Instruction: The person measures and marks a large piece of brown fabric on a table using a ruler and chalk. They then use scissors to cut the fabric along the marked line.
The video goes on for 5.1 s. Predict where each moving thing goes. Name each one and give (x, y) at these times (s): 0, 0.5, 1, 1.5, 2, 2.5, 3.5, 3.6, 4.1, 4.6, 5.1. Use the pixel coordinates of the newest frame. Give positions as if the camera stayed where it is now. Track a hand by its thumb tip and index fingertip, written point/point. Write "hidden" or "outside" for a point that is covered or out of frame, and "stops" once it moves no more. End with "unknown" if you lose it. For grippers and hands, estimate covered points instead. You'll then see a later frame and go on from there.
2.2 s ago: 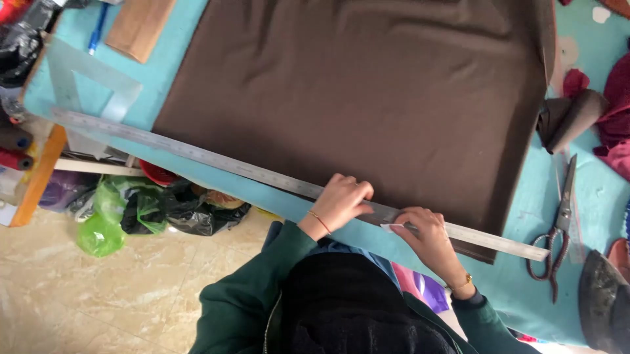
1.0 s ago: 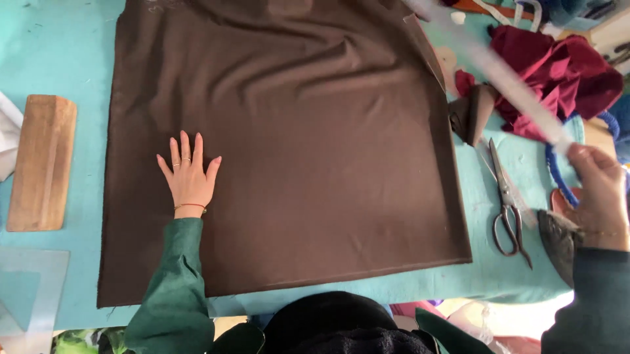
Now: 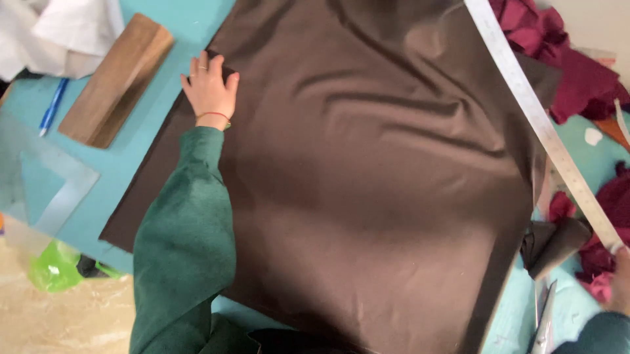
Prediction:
long metal ruler: (533, 108) (580, 140) stops
large brown fabric: (345, 172) (352, 165) (348, 156) (350, 148) (348, 147) (352, 154) (350, 159) stops
white tailor's chalk: (615, 248) (622, 260) stops
left hand: (235, 75)/(222, 60) (229, 41)/(214, 36) (233, 42)/(213, 20) (236, 27)/(220, 29) (237, 23)/(227, 11) (367, 157)/(380, 134) (234, 76)/(222, 46) (254, 100)/(245, 69) (270, 130)/(267, 100) (285, 180)/(284, 148) (326, 332)/(340, 300)
right hand: (612, 243)/(601, 249) (560, 201)/(564, 198) (557, 187)/(557, 190) (536, 164)/(548, 162) (543, 175)/(555, 168) (370, 168)/(378, 136) (409, 142)/(418, 117) (408, 145)/(419, 119) (460, 195)/(474, 173) (449, 324)/(474, 312) outside

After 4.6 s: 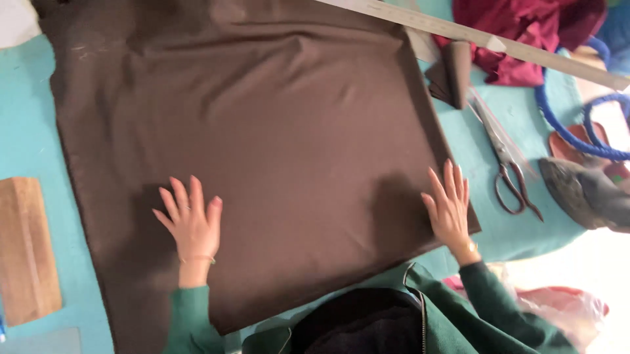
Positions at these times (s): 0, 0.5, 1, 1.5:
left hand: (219, 202)/(196, 181) (344, 279)/(332, 248) (356, 295)/(342, 262) (351, 302)/(337, 269)
right hand: (424, 195)/(432, 170) (471, 240)/(481, 220) stops

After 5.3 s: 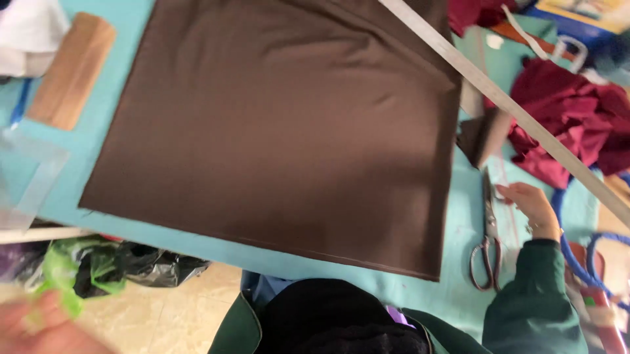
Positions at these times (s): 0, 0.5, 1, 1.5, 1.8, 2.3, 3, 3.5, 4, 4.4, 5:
clear plastic ruler with red edge: (498, 172) (505, 168) (507, 215) (463, 224) (434, 230) (424, 238) (423, 245) (425, 245) (426, 247) (431, 255) (430, 259)
white tailor's chalk: (499, 193) hidden hidden hidden (450, 316) (437, 318) (429, 322) (428, 317) (430, 316) (429, 326) (427, 328)
left hand: (44, 339)/(43, 330) (315, 249)/(319, 237) (357, 280)/(361, 273) (351, 267)/(355, 251) (343, 276)/(351, 247) (364, 243)/(374, 213) (400, 209)/(411, 181) (420, 208)/(431, 181) (423, 208)/(433, 183) (422, 211)/(436, 192) (420, 210)/(433, 197)
right hand: (498, 186)/(504, 197) (524, 211)/(524, 222) (537, 316)/(532, 331) unknown

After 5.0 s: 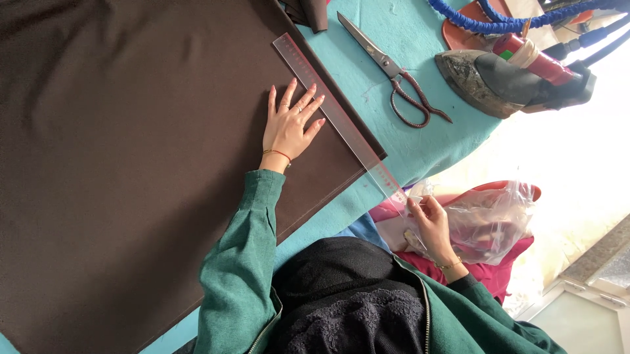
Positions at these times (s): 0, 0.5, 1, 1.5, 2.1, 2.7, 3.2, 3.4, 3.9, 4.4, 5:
clear plastic ruler with red edge: (366, 155) (361, 148) (357, 144) (364, 149) (365, 157) (358, 148) (346, 131) (345, 128) (346, 129) (349, 129) (50, 283)
white tailor's chalk: (414, 199) (416, 198) (409, 196) (403, 195) (406, 198) (374, 117) (281, 45) (277, 46) hidden hidden (237, 267)
left hand: (325, 120)/(325, 95) (324, 114)/(325, 96) (332, 109)/(334, 108) (346, 134)/(349, 121) (337, 144)/(340, 127) (340, 116)/(311, 83) (336, 117)/(300, 69) (336, 117)/(300, 70) (335, 116)/(300, 68) (337, 112)/(298, 71) (85, 304)/(93, 292)
right hand: (407, 201)/(411, 206) (409, 201)/(415, 209) (403, 199)/(414, 210) (399, 200)/(410, 208) (400, 201)/(406, 206) (371, 114)/(380, 118) (288, 38)/(294, 36) (284, 35)/(290, 39) (356, 90)/(360, 89) (405, 200)/(403, 209) (237, 268)/(246, 264)

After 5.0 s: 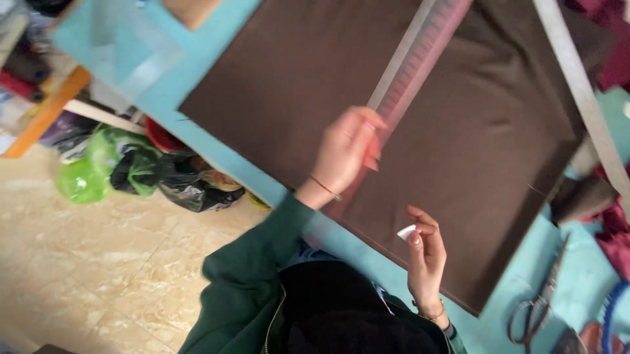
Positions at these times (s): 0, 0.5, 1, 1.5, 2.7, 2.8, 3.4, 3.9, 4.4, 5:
clear plastic ruler with red edge: (389, 103) (191, 127) (195, 126) (197, 125) (200, 131) (202, 130) (195, 118) (210, 122) (269, 79) (353, 109)
white tailor's chalk: (407, 232) (309, 192) (302, 184) (303, 179) (293, 14) (286, 15) (331, 67) (370, 203) (387, 194) (391, 240)
left hand: (368, 128)/(379, 132) (181, 135)/(172, 146) (185, 133)/(177, 140) (186, 133)/(177, 139) (274, 50)/(279, 25) (274, 52)/(281, 25) (265, 52)/(263, 29) (180, 157)/(183, 165) (350, 141)/(350, 140) (359, 127)/(369, 132)
right hand: (415, 234)/(407, 237) (316, 190)/(314, 192) (308, 182)/(306, 184) (309, 178)/(308, 179) (295, 16)/(294, 8) (289, 15)/(288, 8) (337, 68)/(333, 58) (378, 207)/(377, 209) (388, 197)/(392, 197) (397, 238)/(396, 238)

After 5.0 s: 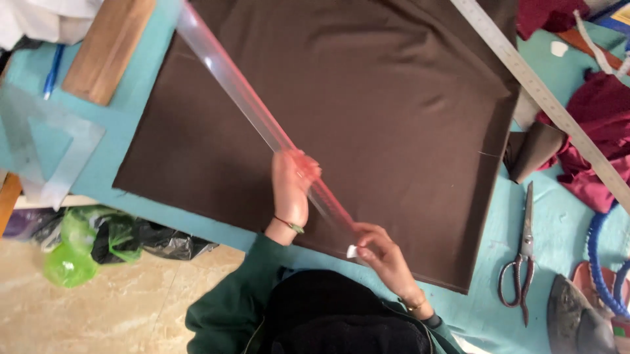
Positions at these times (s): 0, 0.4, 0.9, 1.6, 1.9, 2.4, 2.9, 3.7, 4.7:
clear plastic ruler with red edge: (276, 138) (248, 208) (292, 266) (295, 256) (297, 250) (295, 251) (299, 239) stops
white tailor's chalk: (352, 252) (364, 240) (366, 231) (373, 235) (371, 235) (362, 242) (359, 248) (359, 249) (364, 143)
left hand: (286, 154)/(299, 155) (241, 233)/(244, 232) (289, 273)/(284, 279) (294, 258)/(283, 270) (299, 254)/(283, 270) (295, 257)/(283, 271) (297, 258)/(277, 265) stops
right hand: (357, 249)/(357, 248) (370, 239)/(370, 239) (373, 230)/(373, 229) (379, 234)/(379, 233) (376, 236)/(377, 233) (367, 242)/(368, 240) (362, 247)/(364, 245) (363, 248)/(364, 246) (368, 141)/(368, 140)

